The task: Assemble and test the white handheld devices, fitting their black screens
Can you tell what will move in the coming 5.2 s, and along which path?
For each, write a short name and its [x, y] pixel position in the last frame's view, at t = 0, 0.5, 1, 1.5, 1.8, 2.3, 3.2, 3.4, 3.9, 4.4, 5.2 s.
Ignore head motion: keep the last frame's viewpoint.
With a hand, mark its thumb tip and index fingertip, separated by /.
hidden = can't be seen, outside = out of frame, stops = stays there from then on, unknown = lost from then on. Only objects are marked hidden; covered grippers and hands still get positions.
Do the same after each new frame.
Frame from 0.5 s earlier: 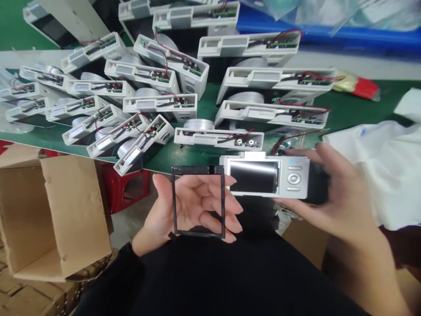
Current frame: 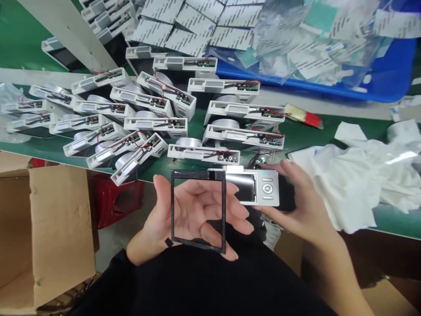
black-framed screen cover: [199, 212] [199, 217] [203, 225] [212, 248] [214, 250] [222, 256] [219, 256] [222, 258] [229, 267] [222, 262] [213, 255]
left hand: [152, 171]/[231, 192] [152, 168]/[239, 198] [153, 178]/[241, 207] [153, 192]/[258, 226] [153, 197]/[261, 231] [162, 202]/[285, 240] [158, 199]/[259, 224] [156, 202]/[265, 228] [161, 213]/[282, 244] unknown

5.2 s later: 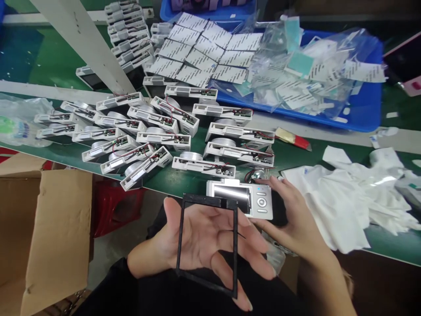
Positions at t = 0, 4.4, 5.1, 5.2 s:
white handheld camera with blue indicator light: [241, 199] [252, 194] [254, 197] [254, 197]
black-framed screen cover: [208, 246] hidden [245, 197] [245, 198]
right hand: [251, 214]/[272, 175] [261, 214]/[283, 171] [261, 214]/[273, 177] [261, 214]/[274, 177]

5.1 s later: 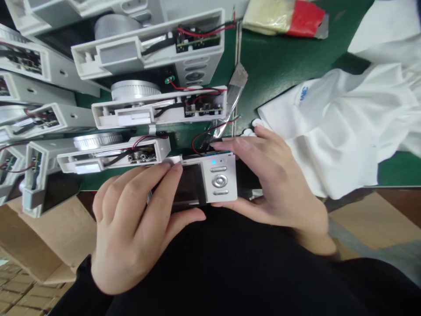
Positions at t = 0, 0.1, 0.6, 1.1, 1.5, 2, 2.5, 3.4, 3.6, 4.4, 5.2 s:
white handheld camera with blue indicator light: [194, 182] [194, 182] [195, 181] [196, 181] [197, 181] [196, 181] [185, 186] [137, 230] [127, 241] [129, 246] [122, 253]
black-framed screen cover: [181, 186] [181, 186] [182, 185] [184, 184] [185, 184] [187, 184] [177, 186] [141, 226] [135, 236] [139, 238] [131, 241]
left hand: [198, 208]/[182, 167] [198, 208]/[183, 167] [199, 205]/[181, 165] [203, 207]/[184, 167] [205, 206]/[187, 166] [206, 203]/[195, 164] [153, 209]/[129, 172] [127, 213]/[133, 185] [129, 222]/[131, 187] [134, 227]/[129, 203] [111, 217]/[129, 201]
right hand: [211, 197]/[212, 145] [211, 196]/[214, 145] [212, 195]/[211, 149] [212, 195]/[210, 151] [214, 197]/[207, 160] [218, 191]/[195, 174] [212, 192]/[194, 176] [175, 235]/[138, 236] [155, 262]/[139, 206] [158, 224]/[128, 209] [160, 245]/[127, 218]

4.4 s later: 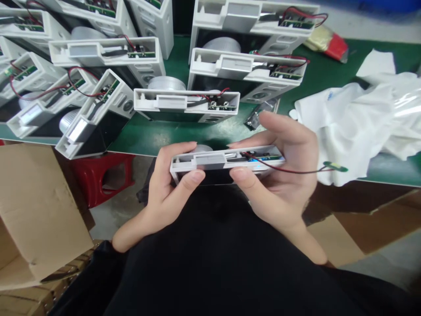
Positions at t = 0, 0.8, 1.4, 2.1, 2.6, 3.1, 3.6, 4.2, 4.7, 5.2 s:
white handheld camera with blue indicator light: [225, 166] [216, 167] [210, 165] [222, 163] [226, 169] [215, 158] [221, 157] [215, 164] stops
black-framed screen cover: [212, 176] [202, 174] [198, 171] [207, 169] [215, 175] [209, 162] [215, 162] [210, 169] stops
white handheld camera with black screen: [186, 103] [186, 103] [186, 103] [186, 103] [186, 103] [186, 103] [181, 103] [193, 94] [190, 95] hidden
left hand: [198, 171]/[198, 145] [178, 155]/[190, 149] [181, 151]/[188, 146] [215, 185]/[190, 141] [204, 192]/[202, 144] [200, 180]/[190, 127] [201, 186]/[187, 129] [196, 111]/[195, 77] [195, 120]/[197, 80] unknown
right hand: [227, 169]/[259, 111] [235, 183]/[283, 103] [218, 186]/[254, 108] [224, 182]/[260, 106] [231, 184]/[259, 112] [241, 127]/[246, 74] [219, 121]/[219, 97] [201, 118]/[199, 82] [198, 108]/[187, 91] unknown

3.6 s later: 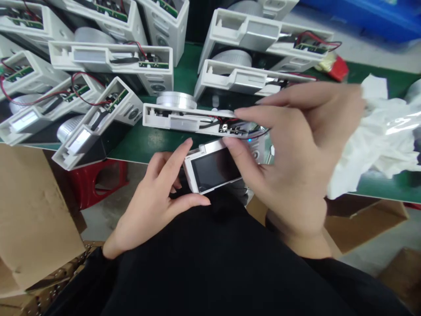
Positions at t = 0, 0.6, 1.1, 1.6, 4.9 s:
white handheld camera with blue indicator light: [220, 164] [215, 171] stops
black-framed screen cover: [214, 169] [209, 176] [209, 176] [209, 176] hidden
white handheld camera with black screen: [194, 120] [206, 112] [204, 113] hidden [221, 114]
left hand: [207, 201]/[195, 142] [206, 126]/[208, 92] [205, 135]/[210, 96] unknown
right hand: [230, 138]/[232, 116] [212, 135]/[214, 99] [210, 124]/[200, 107] unknown

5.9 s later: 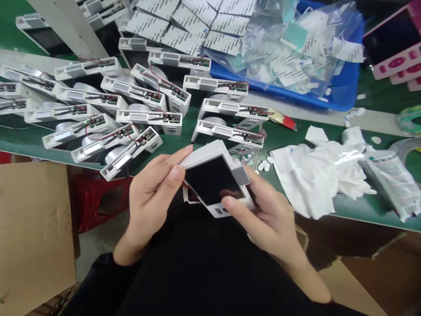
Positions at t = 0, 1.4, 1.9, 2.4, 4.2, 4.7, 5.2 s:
white handheld camera with blue indicator light: [191, 195] [240, 206] [241, 202] [241, 200] [251, 192] [249, 195] [245, 198]
black-framed screen cover: hidden [224, 213] [224, 210] [224, 205] [233, 193] [232, 195] [230, 199]
white handheld camera with black screen: [216, 179] [211, 154] stops
right hand: [220, 198]/[221, 158] [258, 215]/[263, 150] [238, 198]/[253, 178] [243, 193]/[253, 175] [244, 204]/[271, 154] [241, 208]/[272, 163] [248, 216]/[265, 164]

